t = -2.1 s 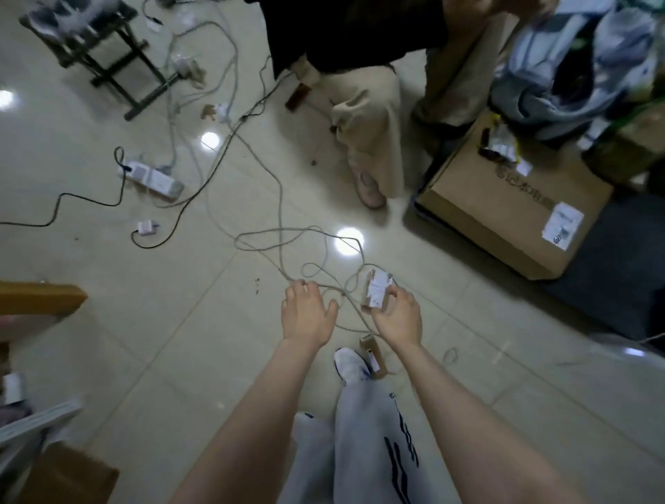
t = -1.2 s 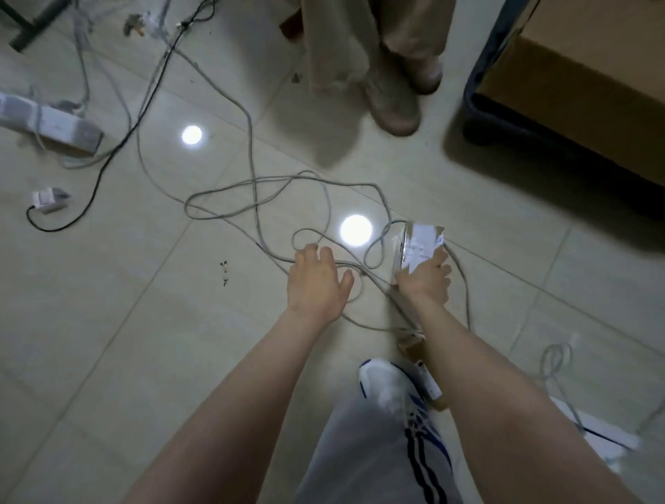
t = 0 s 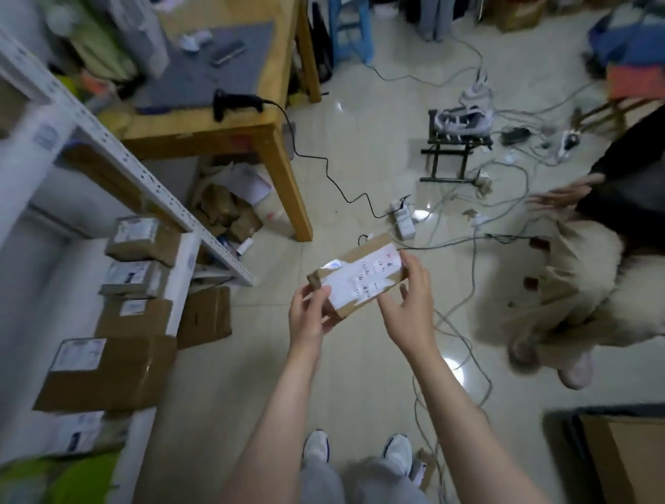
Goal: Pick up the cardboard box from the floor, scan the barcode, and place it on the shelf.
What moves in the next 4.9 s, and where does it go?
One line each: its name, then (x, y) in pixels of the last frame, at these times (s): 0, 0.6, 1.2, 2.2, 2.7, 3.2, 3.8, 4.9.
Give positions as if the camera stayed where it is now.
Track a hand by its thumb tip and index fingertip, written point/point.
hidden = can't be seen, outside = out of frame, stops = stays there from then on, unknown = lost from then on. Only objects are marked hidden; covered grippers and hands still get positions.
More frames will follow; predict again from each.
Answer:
small cardboard box with white 032 label: (359, 276) (271, 177) (157, 93) (157, 58) (144, 85) (154, 83) (164, 73) (168, 94)
black barcode scanner: (235, 103) (235, 103) (235, 103) (235, 103) (223, 100) (194, 72) (182, 59) (225, 111)
left hand: (332, 285)/(329, 282) (256, 226)/(270, 206) (169, 100)/(143, 98) (159, 54)/(135, 77) (142, 80)/(122, 103) (154, 73)/(140, 103) (171, 68)/(160, 90) (168, 91)/(161, 113)
right hand: (380, 290)/(395, 252) (274, 196)/(301, 152) (159, 123)/(185, 65) (207, 41)/(208, 35) (219, 92)/(226, 90) (200, 75)/(196, 66) (186, 57)/(191, 52) (233, 105)/(230, 105)

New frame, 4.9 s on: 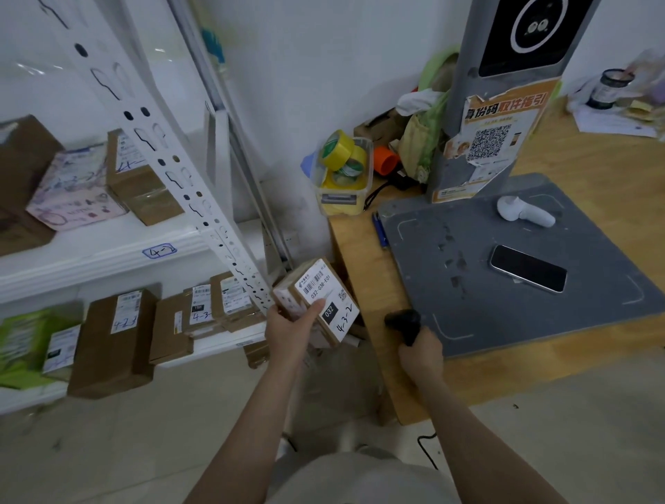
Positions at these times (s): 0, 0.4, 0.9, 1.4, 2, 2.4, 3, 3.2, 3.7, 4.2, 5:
small cardboard box with white 032 label: (317, 302) (317, 296) (137, 208) hidden hidden hidden hidden hidden hidden hidden hidden
black barcode scanner: (406, 325) hidden hidden hidden hidden hidden hidden hidden hidden hidden (404, 347)
left hand: (322, 301)/(299, 300) (316, 293)/(302, 287) (134, 198)/(121, 194) unknown
right hand: (406, 347)/(412, 335) (374, 294)/(406, 272) (188, 214)/(185, 195) unknown

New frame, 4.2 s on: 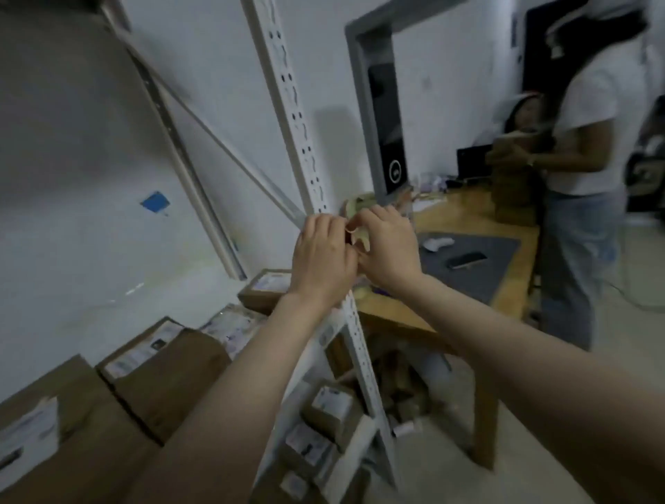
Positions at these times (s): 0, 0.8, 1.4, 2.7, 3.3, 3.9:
small flat cardboard box with red-printed tape: hidden outside outside outside outside (536, 459)
left hand: (347, 244)/(344, 231) outside outside outside outside (514, 471)/(485, 428)
right hand: (356, 243)/(353, 234) outside unknown

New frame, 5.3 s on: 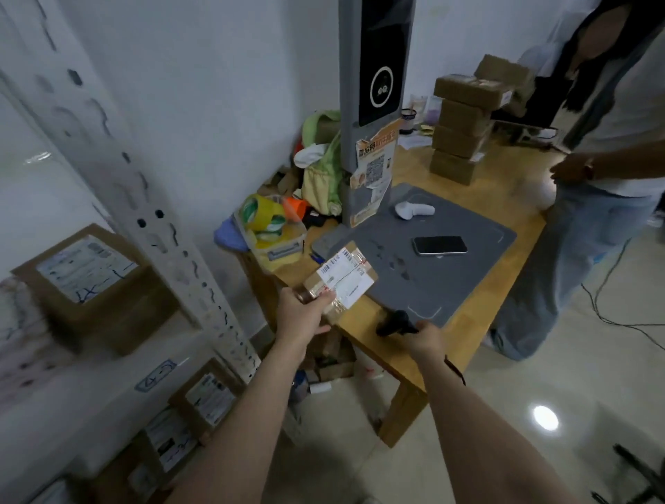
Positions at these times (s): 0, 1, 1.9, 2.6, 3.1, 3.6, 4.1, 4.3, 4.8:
small flat cardboard box with red-printed tape: (339, 281) (381, 245) (373, 251) (371, 245) (353, 266) (365, 263) (306, 233) (151, 216) hidden
black barcode scanner: (399, 325) (427, 255) (405, 265) (424, 264) (397, 323) (398, 321) (420, 336) hidden hidden
left hand: (331, 292)/(311, 285) (367, 264)/(335, 255) (362, 276)/(329, 256) (355, 269)/(321, 252) (337, 287)/(310, 281) (347, 284)/(321, 280) (288, 251)/(256, 241) (144, 238)/(84, 200) unknown
right hand: (407, 333)/(409, 328) (428, 282)/(423, 258) (397, 282)/(399, 280) (420, 286)/(422, 277) (411, 334)/(405, 331) (393, 323)/(414, 301) (353, 201)/(359, 182) (240, 158)/(246, 122) unknown

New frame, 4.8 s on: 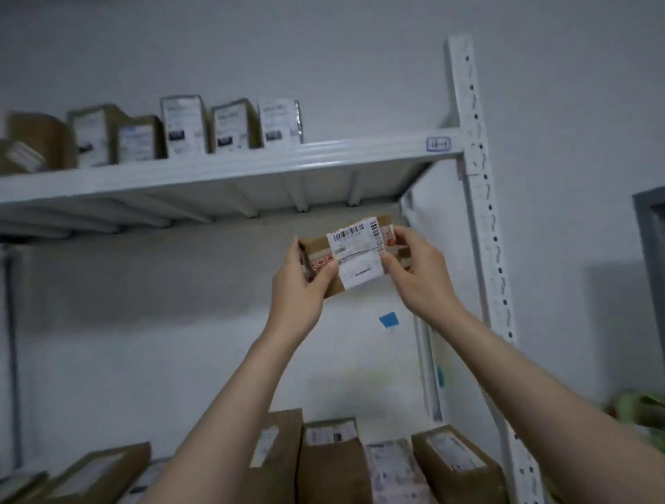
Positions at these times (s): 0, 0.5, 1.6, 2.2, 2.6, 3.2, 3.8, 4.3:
small flat cardboard box with red-printed tape: (351, 256) (310, 126) (352, 117) (342, 125) (337, 124) hidden hidden hidden
taped brown box with blue handwriting: (458, 463) (458, 463) (458, 463) (458, 463) (458, 463) (458, 463) (446, 460) (443, 460)
left hand: (333, 261)/(322, 244) (290, 121)/(277, 114) (334, 119)/(334, 131) (330, 131)/(330, 139) (322, 131)/(320, 133) (308, 314)/(299, 303) (355, 447)/(345, 432) (329, 429)/(320, 417)
right hand: (382, 252)/(382, 230) (344, 129)/(351, 105) (388, 120)/(384, 108) (368, 128)/(368, 129) (365, 123)/(365, 126) (343, 301)/(347, 282) (434, 466)/(464, 453) (402, 453)/(435, 441)

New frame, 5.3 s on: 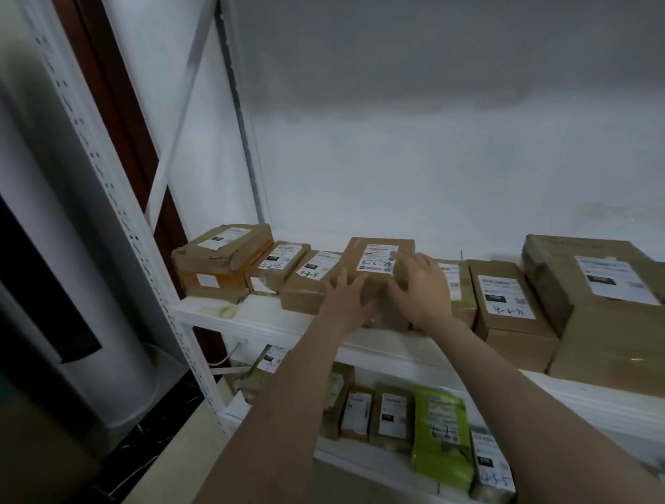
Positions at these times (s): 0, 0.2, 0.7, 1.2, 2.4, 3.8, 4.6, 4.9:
left hand: (375, 300)/(364, 271) (360, 303)/(359, 275) (240, 273)/(221, 248) (237, 272)/(229, 252) outside (385, 430)/(389, 407) (472, 479)/(485, 464) (472, 481)/(484, 455)
right hand: (392, 282)/(395, 258) (352, 265)/(358, 247) (299, 280)/(300, 266) (278, 283)/(282, 268) outside (426, 460)/(463, 467) (504, 493)/(515, 497) (517, 503)/(517, 491)

